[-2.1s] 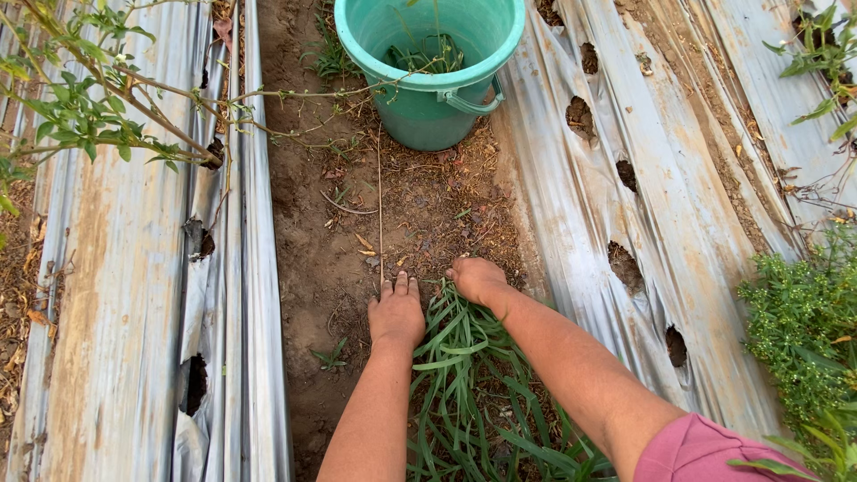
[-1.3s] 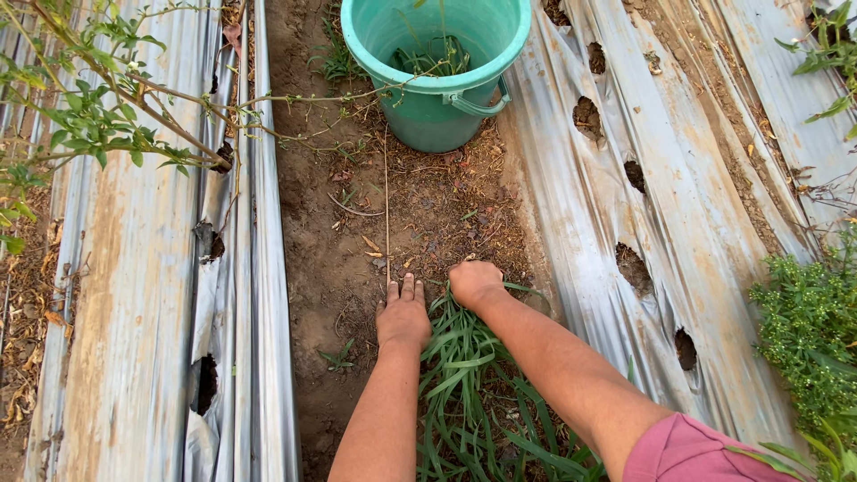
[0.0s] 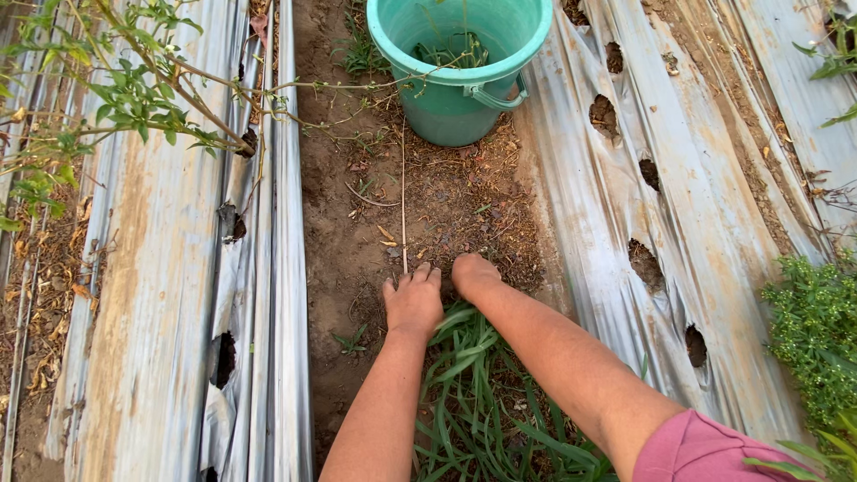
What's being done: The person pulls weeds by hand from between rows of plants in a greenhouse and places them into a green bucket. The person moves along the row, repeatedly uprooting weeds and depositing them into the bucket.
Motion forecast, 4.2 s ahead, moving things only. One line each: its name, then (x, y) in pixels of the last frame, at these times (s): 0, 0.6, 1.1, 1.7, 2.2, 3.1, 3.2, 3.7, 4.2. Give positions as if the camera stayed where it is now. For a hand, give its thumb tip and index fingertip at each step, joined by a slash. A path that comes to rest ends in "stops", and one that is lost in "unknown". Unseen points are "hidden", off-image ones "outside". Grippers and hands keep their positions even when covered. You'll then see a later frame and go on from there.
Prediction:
small bunch of long grass weeds: (463, 301) (470, 296) (479, 287) (467, 302) (470, 298) (498, 277) (520, 255) (470, 267) (478, 186)
left hand: (426, 294)/(434, 269) (426, 302)/(433, 279) (425, 305)/(433, 285) (429, 308)/(434, 281) (429, 308)/(437, 283) (427, 303)/(433, 279) (427, 302)/(433, 278) (467, 254)/(464, 222) (452, 199)/(457, 195)
right hand: (462, 276)/(464, 270) (456, 269)/(467, 274) (453, 263)/(486, 255) (452, 287)/(471, 271) (451, 286)/(472, 281) (488, 264)/(487, 260) (504, 235)/(510, 236) (477, 268)/(464, 248) (477, 205)/(499, 157)

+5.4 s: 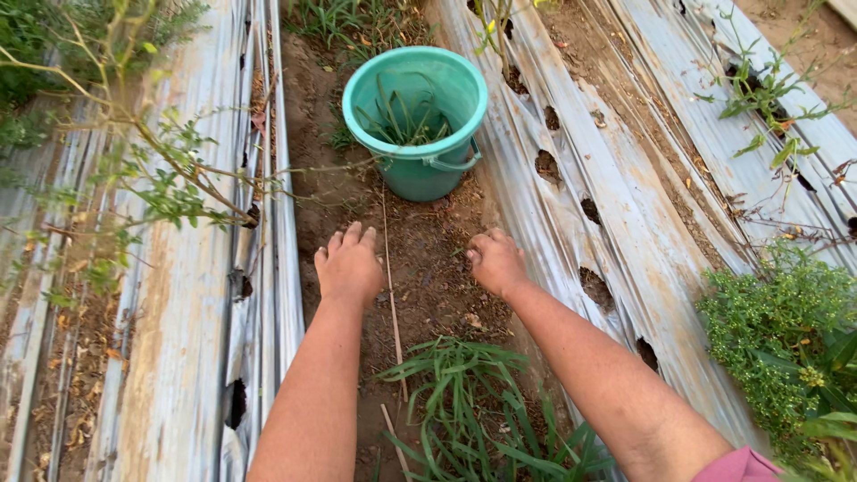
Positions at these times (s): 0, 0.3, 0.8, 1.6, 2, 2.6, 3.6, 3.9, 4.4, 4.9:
green plastic bucket: (416, 119) (416, 119) (416, 119) (416, 119) (416, 119) (416, 119) (423, 122) (418, 139) (389, 84) (360, 47)
left hand: (375, 261)/(369, 228) (364, 270)/(361, 237) (323, 270)/(325, 241) (324, 280)/(334, 263) (324, 280)/(333, 262) (335, 251)/(341, 230) (377, 143)/(369, 139) (372, 156)/(349, 151) (341, 115)/(318, 112) (290, 61)/(274, 55)
right hand: (472, 255)/(472, 248) (459, 250)/(457, 245) (412, 241)/(417, 233) (373, 261)/(376, 259) (367, 275)/(364, 269) (376, 255)/(372, 247) (458, 101)/(461, 79) (457, 125)/(469, 120) (440, 85)/(448, 86) (412, 76)/(419, 79)

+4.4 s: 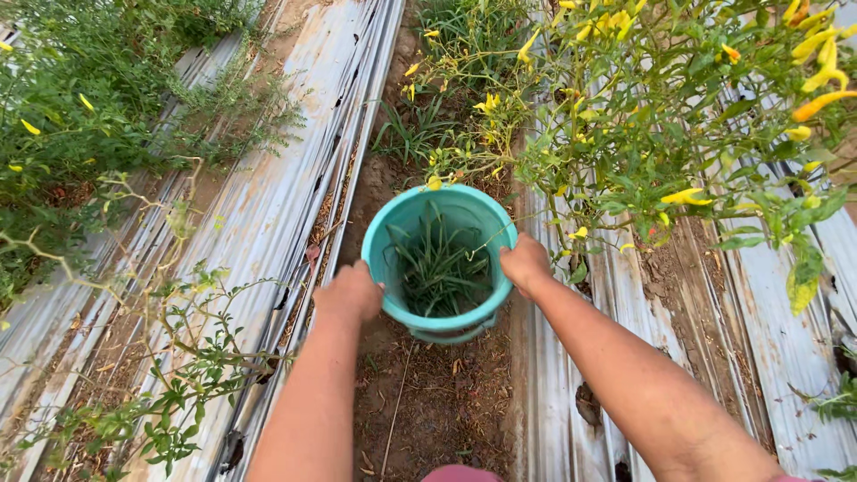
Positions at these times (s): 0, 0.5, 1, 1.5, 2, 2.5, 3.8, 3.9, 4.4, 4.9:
green plastic bucket: (441, 262) (419, 230) (381, 145) (345, 67) (319, 63) (305, 61) (323, 113) stops
left hand: (381, 286)/(361, 271) (340, 235)/(330, 218) (331, 166)/(306, 154) (304, 105)/(300, 112) (314, 97)/(310, 110) (349, 128)/(309, 122) (356, 298)/(365, 279) (342, 296)/(349, 275) (364, 301)/(373, 286) (368, 307)/(371, 292)
right hand: (503, 250)/(513, 250) (474, 238)/(481, 240) (441, 170)/(449, 168) (396, 100)/(402, 104) (387, 133)/(392, 131) (432, 192)/(436, 187) (426, 308)/(426, 294) (423, 314)/(421, 300) (393, 325)/(388, 298) (391, 330)/(398, 329)

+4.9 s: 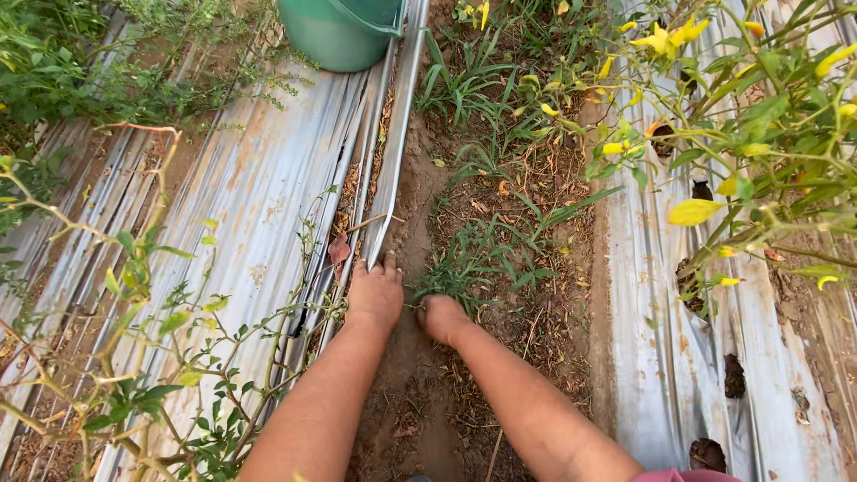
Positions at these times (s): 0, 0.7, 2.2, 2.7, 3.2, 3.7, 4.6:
handful of short leafy weeds: (461, 268) (461, 268) (461, 268) (432, 258) (421, 260) (415, 263) (414, 283)
left hand: (393, 288)/(396, 267) (390, 291)/(397, 269) (413, 311)/(417, 305) (445, 295)/(452, 270) (439, 294)/(427, 285) (440, 293)/(432, 288) (449, 301)/(441, 305)
right hand: (416, 311)/(424, 309) (436, 292)/(424, 278) (482, 289)/(484, 284) (489, 296)/(490, 295) (479, 303)/(477, 304) (475, 317)/(461, 303) (473, 311)/(464, 299)

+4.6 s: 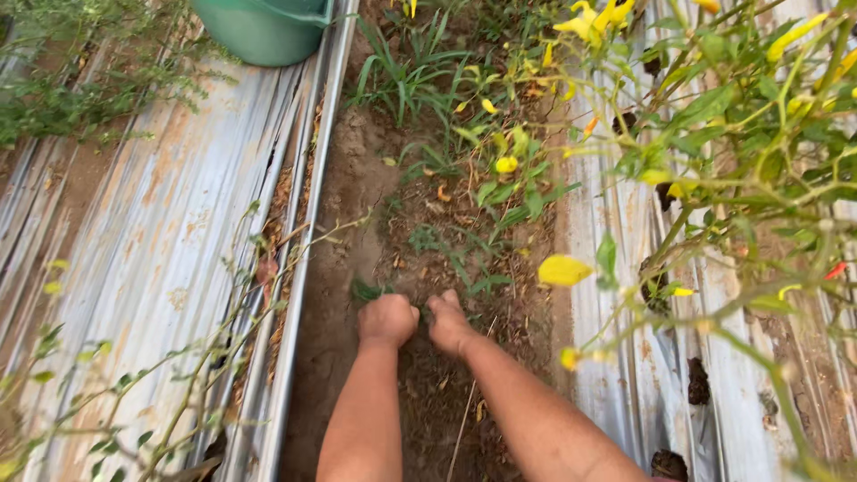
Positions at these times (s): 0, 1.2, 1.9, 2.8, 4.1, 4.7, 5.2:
handful of short leafy weeds: (372, 295) (367, 293) (380, 318) (392, 303) (426, 249) (423, 254) (423, 266)
left hand: (410, 312)/(402, 316) (396, 293)/(390, 301) (412, 332)/(410, 335) (420, 309)/(414, 308) (455, 263)/(448, 261) (447, 270)/(446, 267) (449, 285)/(449, 283)
right hand: (437, 320)/(428, 307) (438, 321)/(434, 309) (438, 321)/(432, 311) (488, 302)/(486, 293) (504, 294)/(502, 287) (485, 279)/(476, 267) (482, 277)/(473, 260)

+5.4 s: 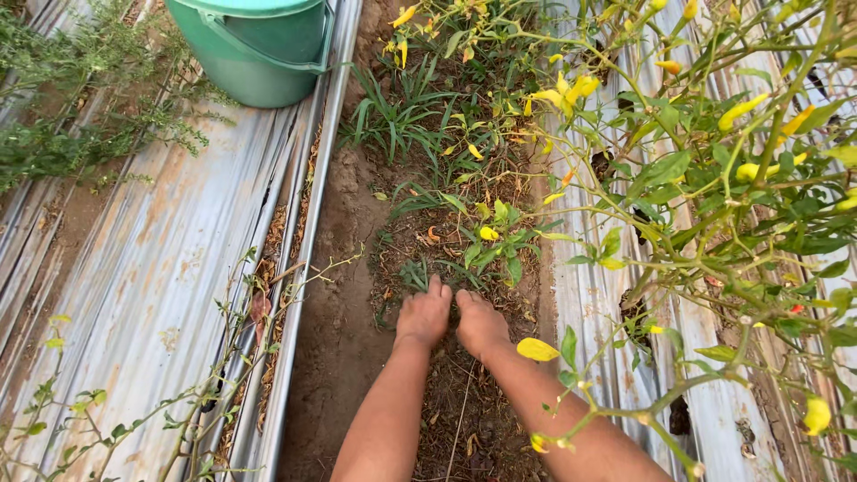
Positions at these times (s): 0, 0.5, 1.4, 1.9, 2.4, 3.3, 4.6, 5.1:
handful of short leafy weeds: (418, 281) (395, 292) (391, 215) (364, 211) (286, 42) (244, 17) hidden hidden
left hand: (438, 303)/(440, 293) (418, 300)/(410, 306) (407, 210)/(390, 202) (267, 256)/(225, 207) (289, 285)/(237, 218) (313, 236)/(278, 186) (376, 264)/(369, 223) (379, 275)/(382, 246)
right hand: (468, 323)/(462, 305) (454, 324)/(449, 310) (391, 196)/(384, 199) (365, 197)/(362, 190) (286, 4)/outside (391, 222)/(397, 207) (393, 276)/(394, 266) (393, 281)/(400, 282)

